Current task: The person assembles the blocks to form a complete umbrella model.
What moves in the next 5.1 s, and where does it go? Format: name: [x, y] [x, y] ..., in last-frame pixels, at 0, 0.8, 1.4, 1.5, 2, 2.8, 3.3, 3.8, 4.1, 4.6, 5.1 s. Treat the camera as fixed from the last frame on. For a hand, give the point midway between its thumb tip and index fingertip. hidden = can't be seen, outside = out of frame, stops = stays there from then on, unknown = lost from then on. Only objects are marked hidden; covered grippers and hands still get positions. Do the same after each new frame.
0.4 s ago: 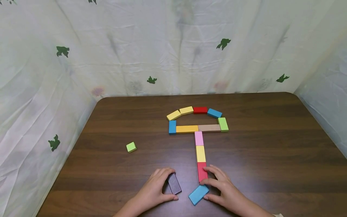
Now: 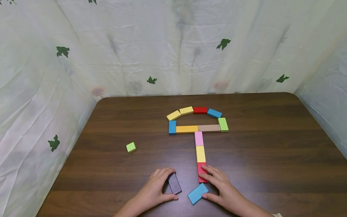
small green block: [131, 147] [131, 147] [131, 147] [131, 147] [131, 147] [131, 147] [131, 147] [135, 146] [147, 148] [167, 154] hidden
dark purple rectangular block: [174, 184] [180, 183] stops
left hand: [172, 184] [177, 183] [179, 184] [179, 184] [177, 180] [141, 148] [128, 147] [130, 147] [142, 150] [162, 155] unknown

